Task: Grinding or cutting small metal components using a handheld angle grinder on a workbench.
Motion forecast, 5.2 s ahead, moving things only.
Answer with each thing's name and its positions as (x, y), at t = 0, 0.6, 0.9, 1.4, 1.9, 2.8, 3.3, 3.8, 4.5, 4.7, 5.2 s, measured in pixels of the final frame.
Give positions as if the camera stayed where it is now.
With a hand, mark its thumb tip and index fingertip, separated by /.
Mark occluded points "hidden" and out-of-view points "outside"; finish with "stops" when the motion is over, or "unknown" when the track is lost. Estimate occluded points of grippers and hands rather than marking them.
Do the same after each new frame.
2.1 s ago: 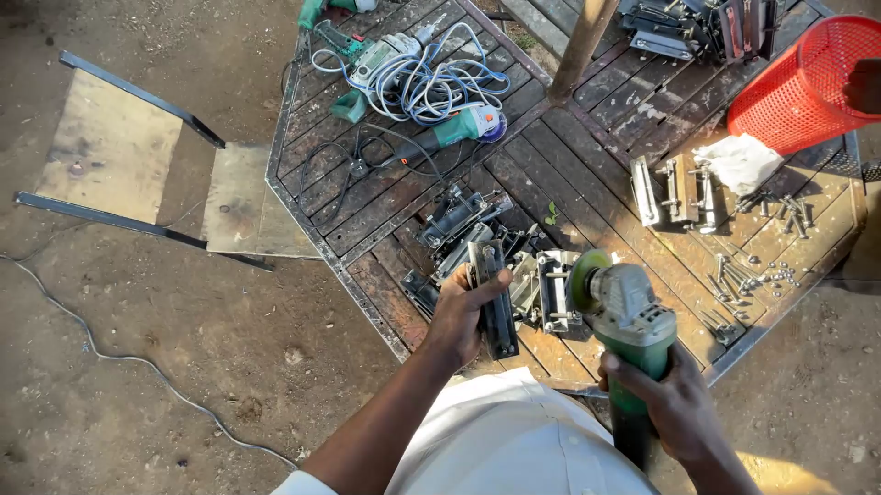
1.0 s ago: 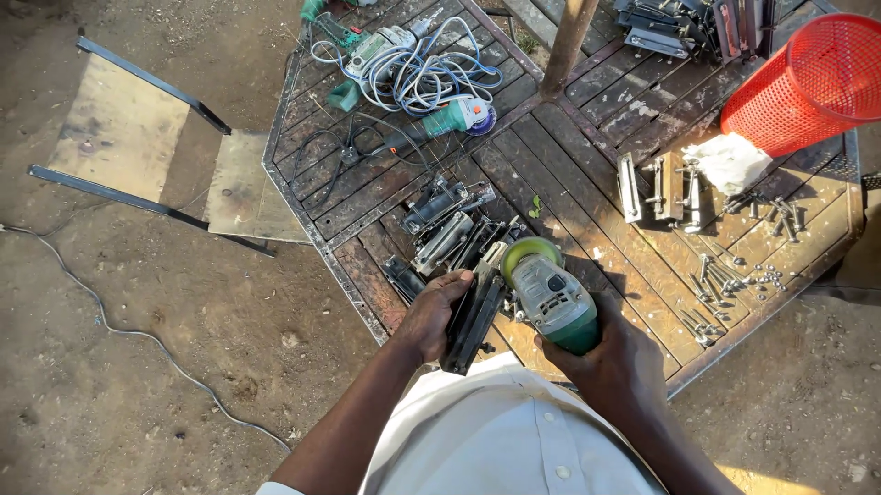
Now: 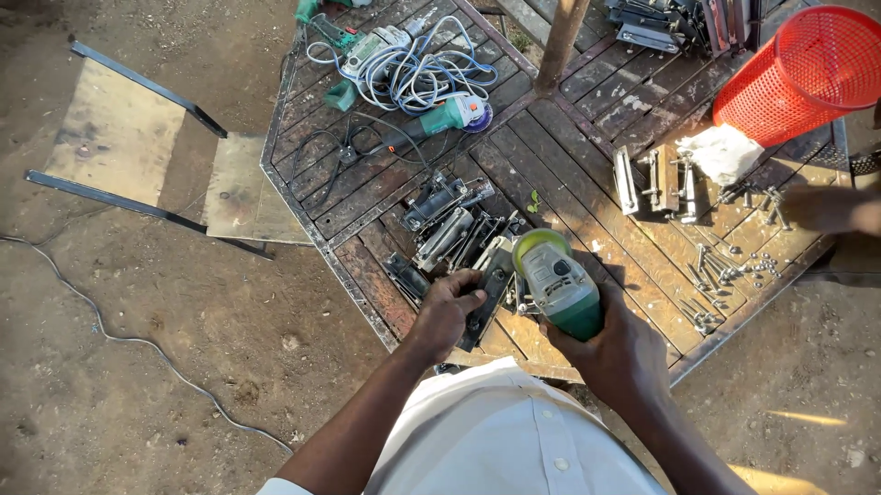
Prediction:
green angle grinder with yellow disc: (562, 289) (549, 283) (549, 278) (546, 275) (543, 291) (543, 326) (536, 324) (531, 327) (517, 320) (512, 313) (503, 316)
metal bracket with bolts: (485, 296) (483, 291) (485, 290) (487, 296) (483, 286) (469, 257) (457, 254) (454, 255) (425, 280) (416, 294) (412, 324)
left hand: (483, 295)/(494, 285) (477, 290)/(489, 279) (479, 292)/(489, 281) (482, 291)/(495, 281) (463, 264)/(479, 260) (472, 249)/(464, 249) (460, 249)/(451, 253) (449, 250)/(443, 252) (424, 278)/(397, 285) (412, 289)/(401, 300) (407, 322)/(396, 322)
right hand: (546, 330)/(587, 299) (539, 326)/(580, 287) (534, 316)/(577, 276) (533, 317)/(574, 276) (537, 334)/(576, 291) (539, 368)/(571, 337) (531, 368)/(561, 335) (527, 372)/(551, 314) (517, 365)/(541, 325) (514, 356)/(536, 311) (515, 358)/(525, 302)

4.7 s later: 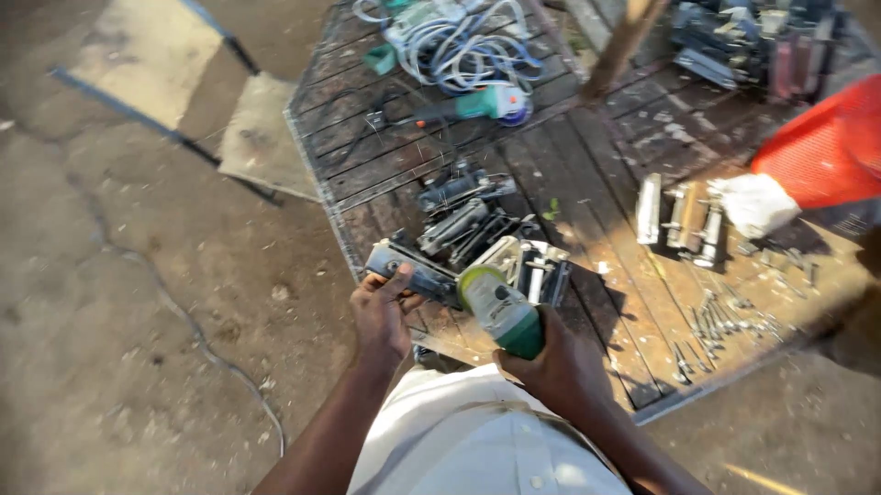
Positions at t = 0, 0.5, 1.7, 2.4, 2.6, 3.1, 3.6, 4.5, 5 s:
green angle grinder with yellow disc: (504, 313) (494, 314) (460, 314) (450, 332) (440, 296) (437, 307) (447, 330) (454, 351) (454, 349)
metal bracket with bolts: (413, 274) (402, 301) (352, 286) (357, 301) (354, 308) (347, 309) (348, 304) (336, 304) (331, 302)
left hand: (410, 268)/(396, 276) (398, 299)/(387, 296) (326, 274)/(341, 262) (329, 284)/(339, 290) (331, 285)/(341, 298) (333, 288)/(332, 298) (311, 288)/(334, 279) (298, 313)/(305, 302) (295, 314)/(301, 307)
right hand: (496, 356)/(528, 317) (496, 358)/(519, 306) (443, 358)/(465, 315) (441, 381)/(437, 336) (432, 349)/(437, 305) (428, 360)/(429, 305) (441, 376)/(452, 318) (451, 397)/(443, 360) (450, 400)/(448, 367)

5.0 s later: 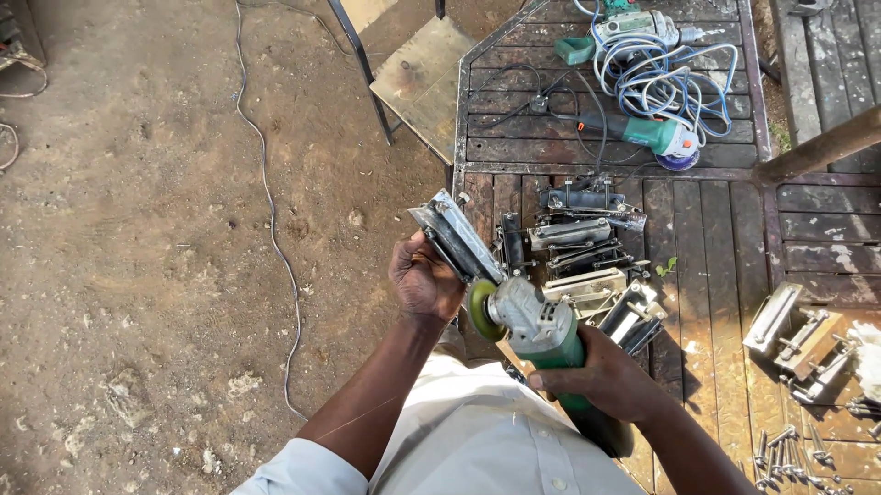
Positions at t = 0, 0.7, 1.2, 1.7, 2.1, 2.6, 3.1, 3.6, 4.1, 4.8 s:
green angle grinder with yellow disc: (549, 340) (551, 343) (548, 339) (546, 338) (558, 338) (567, 326) (577, 331) (580, 339) (570, 326) (564, 328)
metal bracket with bolts: (457, 242) (435, 246) (437, 244) (448, 241) (441, 235) (450, 239) (455, 235) (456, 227) (470, 234) (485, 250)
left hand: (422, 236)/(430, 232) (396, 236)/(405, 233) (400, 226)/(416, 228) (418, 224)/(431, 225) (401, 216)/(418, 206) (413, 218)/(432, 211) (419, 216)/(443, 207) (418, 210)/(434, 204) (446, 208)/(462, 209) (468, 224)/(495, 224)
right hand: (529, 382)/(531, 353) (526, 382)/(541, 341) (525, 378)/(545, 340) (526, 380)/(548, 339) (537, 379)/(556, 340) (545, 364)/(570, 329) (561, 368)/(558, 340) (565, 380)/(562, 345) (549, 367)/(558, 327) (562, 370)/(589, 325)

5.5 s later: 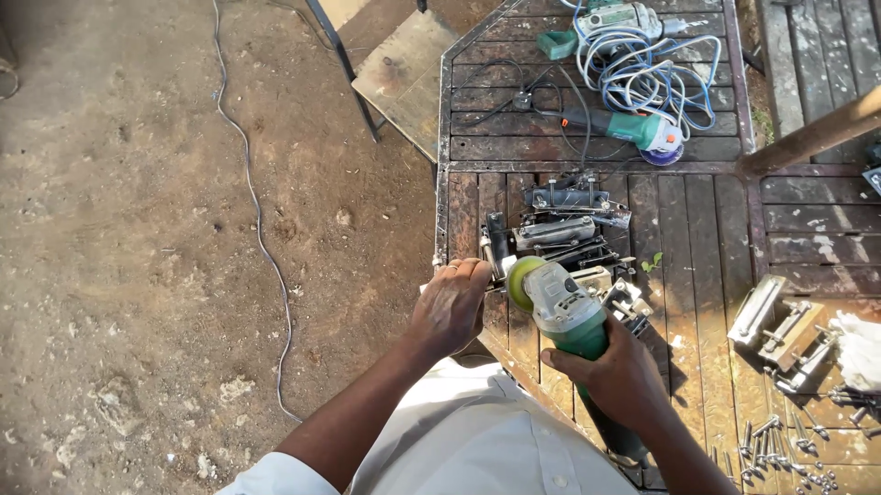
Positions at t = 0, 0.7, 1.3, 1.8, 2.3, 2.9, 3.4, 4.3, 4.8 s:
green angle grinder with yellow disc: (571, 316) (580, 329) (604, 335) (581, 359) (561, 366) (575, 345) (567, 368) (576, 361) (603, 358)
metal bracket with bolts: (465, 282) (475, 318) (462, 298) (442, 259) (441, 259) (449, 257) (445, 258) (461, 260) (470, 266)
left hand: (476, 287)/(489, 277) (470, 304)/(486, 303) (475, 283)/(477, 278) (441, 220)/(441, 241) (436, 229)/(431, 237) (437, 240)/(440, 223) (435, 246)/(438, 222) (443, 235)/(458, 222) (476, 241)/(492, 239)
right hand: (547, 356)/(574, 329) (556, 366)/(567, 350) (573, 367)/(589, 342) (554, 400)/(575, 354) (538, 408)/(546, 357) (547, 384)/(554, 343) (546, 410)/(546, 362) (550, 400)/(555, 356) (581, 397)/(586, 362)

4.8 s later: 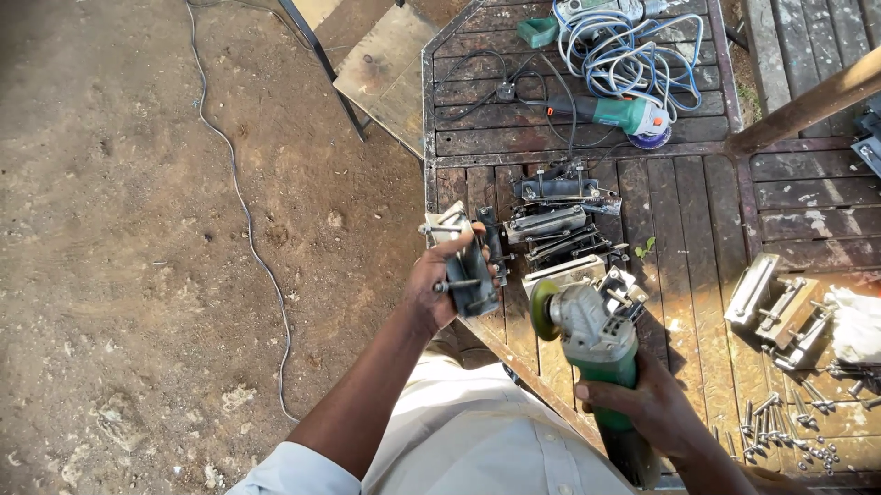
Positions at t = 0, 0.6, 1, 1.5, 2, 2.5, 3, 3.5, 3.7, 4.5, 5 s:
green angle grinder with yellow disc: (602, 348) (593, 320) (613, 339) (679, 394) (742, 456) (791, 442) (751, 410) (729, 420) (720, 403) (643, 344) (572, 310)
metal bracket with bolts: (463, 263) (466, 324) (489, 294) (604, 257) (735, 289) (760, 291) stops
metal bracket with bolts: (621, 293) (621, 293) (621, 293) (621, 293) (621, 293) (621, 293) (621, 293) (594, 275) (591, 272) (505, 290) (494, 306)
left hand: (467, 237)/(483, 234) (482, 324)/(486, 329) (487, 273)/(509, 283) (639, 266)/(600, 239) (765, 294)/(749, 280) (718, 291)/(724, 282) (601, 308)/(573, 292) (583, 296)/(580, 287) (567, 285)/(584, 268) (520, 306)/(489, 265) (485, 272)/(497, 291)
right hand: (580, 389)/(584, 353) (566, 358)/(582, 320) (582, 370)/(591, 347) (645, 408)/(649, 390) (717, 461)/(711, 431) (761, 450)/(742, 415) (712, 420)/(708, 400) (684, 428)/(693, 406) (675, 415)/(681, 394) (600, 375)/(620, 348) (547, 347)/(589, 325)

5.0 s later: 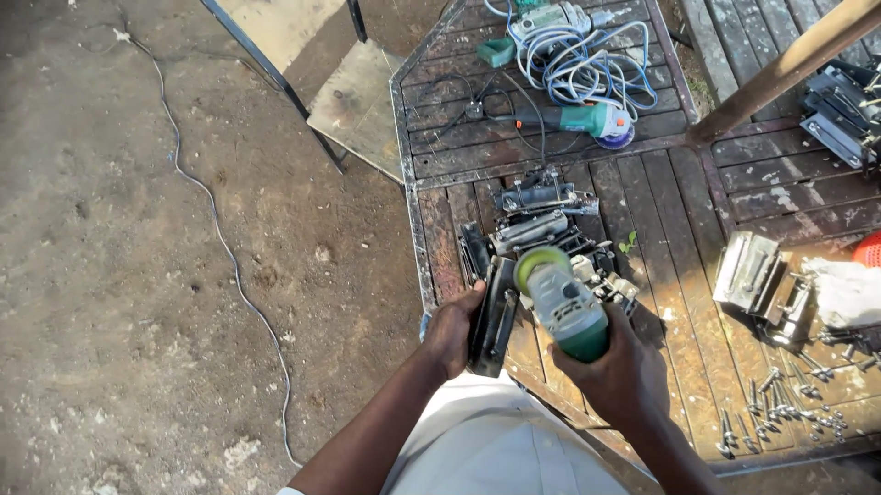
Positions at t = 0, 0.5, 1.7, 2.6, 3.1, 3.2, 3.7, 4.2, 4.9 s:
green angle grinder with yellow disc: (570, 311) (515, 288) (572, 340) (534, 328) (518, 316) (519, 323) (524, 326) (521, 316) (536, 286)
metal bracket with bolts: (494, 316) (438, 287) (491, 280) (478, 256) (457, 244) (447, 241) (432, 231) (460, 267) (465, 286)
left hand: (481, 285)/(495, 301) (446, 262)/(461, 278) (464, 255)/(491, 252) (453, 270)/(462, 264) (434, 254)/(445, 245) (425, 246)/(432, 239) (405, 230)/(422, 220) (443, 251)/(460, 244) (462, 273)/(473, 269)
right hand: (552, 350)/(588, 323) (495, 323)/(531, 290) (543, 383)/(576, 345) (520, 375)/(518, 325) (505, 359)/(500, 321) (505, 366)/(501, 320) (504, 369)/(518, 329) (511, 354)/(544, 308) (524, 329)/(559, 302)

